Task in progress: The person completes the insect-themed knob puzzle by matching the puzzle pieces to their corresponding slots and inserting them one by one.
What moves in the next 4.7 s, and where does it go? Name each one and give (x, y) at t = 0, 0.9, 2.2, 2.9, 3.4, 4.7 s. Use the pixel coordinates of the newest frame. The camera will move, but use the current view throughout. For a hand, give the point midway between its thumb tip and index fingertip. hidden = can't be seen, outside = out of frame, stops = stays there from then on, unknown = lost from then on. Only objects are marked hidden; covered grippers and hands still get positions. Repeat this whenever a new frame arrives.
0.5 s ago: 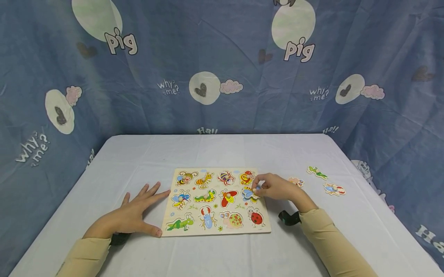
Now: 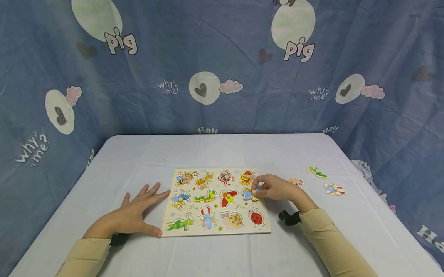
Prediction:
right hand: (247, 193) (246, 195) (246, 196) (246, 196) (246, 196) (264, 180)

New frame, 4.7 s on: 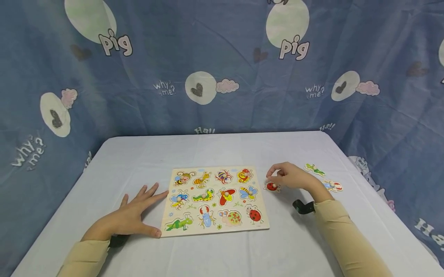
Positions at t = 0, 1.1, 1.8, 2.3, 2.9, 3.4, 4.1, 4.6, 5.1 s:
right hand: (261, 179) (307, 168) (306, 169) (306, 169) (307, 168) (306, 167) (305, 171) (304, 169) (302, 169)

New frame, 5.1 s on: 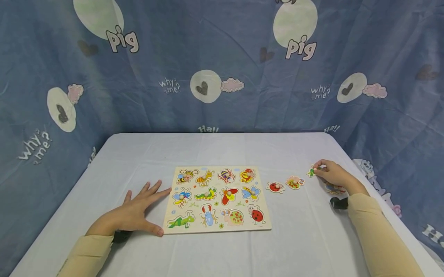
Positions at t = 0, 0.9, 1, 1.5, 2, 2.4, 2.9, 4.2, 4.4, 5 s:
green mantis puzzle piece: (314, 171) (312, 171) (310, 170) (304, 167) (288, 164) (275, 165) (257, 171) (219, 186) (216, 189) (205, 198)
right hand: (306, 170) (305, 170) (304, 169) (297, 167) (282, 164) (270, 165) (252, 170) (216, 184) (212, 188) (202, 196)

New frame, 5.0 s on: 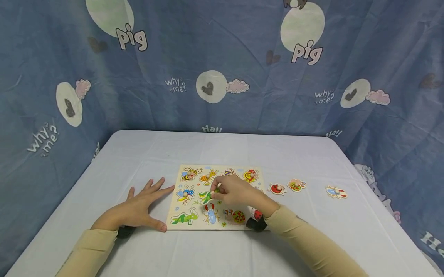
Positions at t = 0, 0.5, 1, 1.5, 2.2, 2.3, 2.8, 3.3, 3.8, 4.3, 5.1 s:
green mantis puzzle piece: (208, 197) (200, 203) (192, 210) (186, 215) (185, 217) (185, 217) (183, 217) stops
right hand: (206, 195) (198, 200) (191, 206) (184, 213) (183, 215) (184, 215) (180, 216) stops

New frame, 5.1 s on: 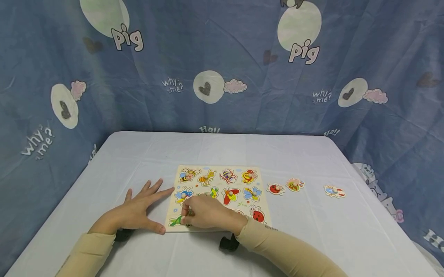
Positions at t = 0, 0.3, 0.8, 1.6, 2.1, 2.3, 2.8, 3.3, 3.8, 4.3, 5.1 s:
right hand: (177, 220) (177, 220) (187, 218) (227, 206) (249, 198) (255, 193) (275, 182) (301, 173) (327, 177) (333, 186) (331, 192)

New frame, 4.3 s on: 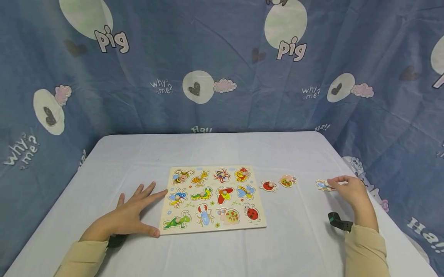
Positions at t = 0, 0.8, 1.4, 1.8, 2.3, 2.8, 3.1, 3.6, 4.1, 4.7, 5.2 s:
blue stag beetle puzzle piece with red pincers: (326, 185) (325, 185) (323, 185) (322, 185) (321, 186) (320, 185) (320, 184) (317, 181) (309, 178) (292, 172) (279, 170)
right hand: (324, 180) (322, 186) (320, 185) (319, 186) (315, 185) (315, 185) (316, 184) (312, 180) (302, 177) (286, 171) (273, 169)

